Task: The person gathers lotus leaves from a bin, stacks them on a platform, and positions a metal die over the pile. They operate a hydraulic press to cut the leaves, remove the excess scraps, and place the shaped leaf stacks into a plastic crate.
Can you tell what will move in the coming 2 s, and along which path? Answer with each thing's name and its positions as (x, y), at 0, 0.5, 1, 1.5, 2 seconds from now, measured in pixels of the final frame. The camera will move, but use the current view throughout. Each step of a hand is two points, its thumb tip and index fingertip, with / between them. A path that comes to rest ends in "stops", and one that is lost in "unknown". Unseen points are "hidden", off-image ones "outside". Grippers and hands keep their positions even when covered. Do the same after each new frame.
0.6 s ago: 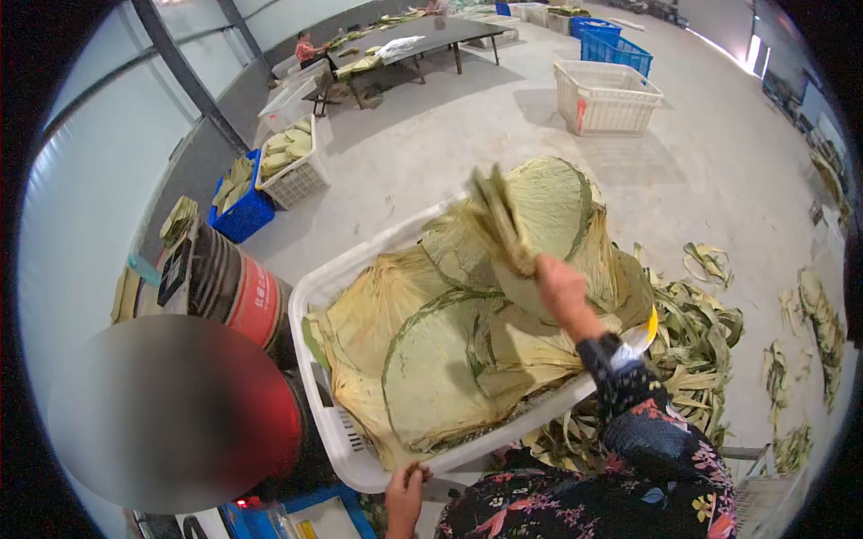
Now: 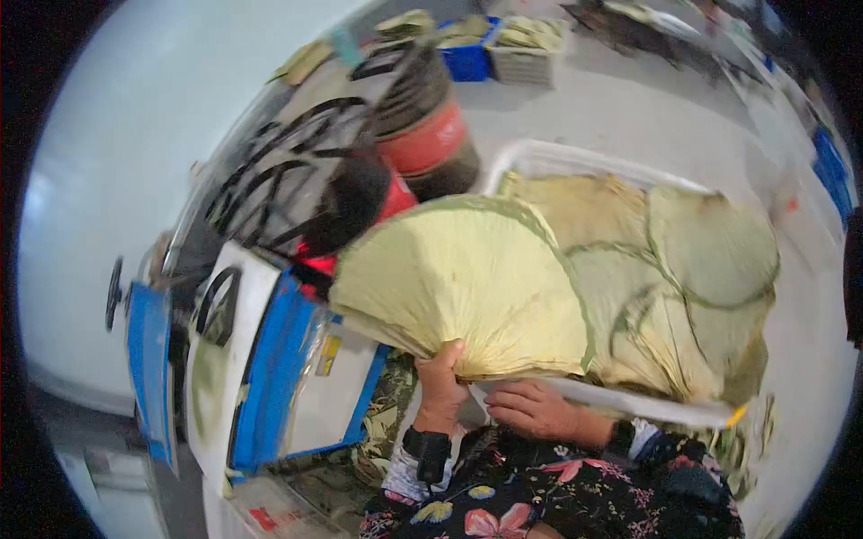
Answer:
stack of folded lotus leaves: (461, 288) (278, 376) (210, 414) (197, 403) (179, 396)
left hand: (464, 342)/(462, 328) (271, 437)/(257, 415) (225, 496)/(215, 475) (213, 457)/(207, 457) (188, 446)/(188, 445)
right hand: (510, 425)/(489, 408) (324, 378)/(317, 355) (239, 396)/(243, 373) (202, 385)/(204, 373) (193, 391)/(194, 382)

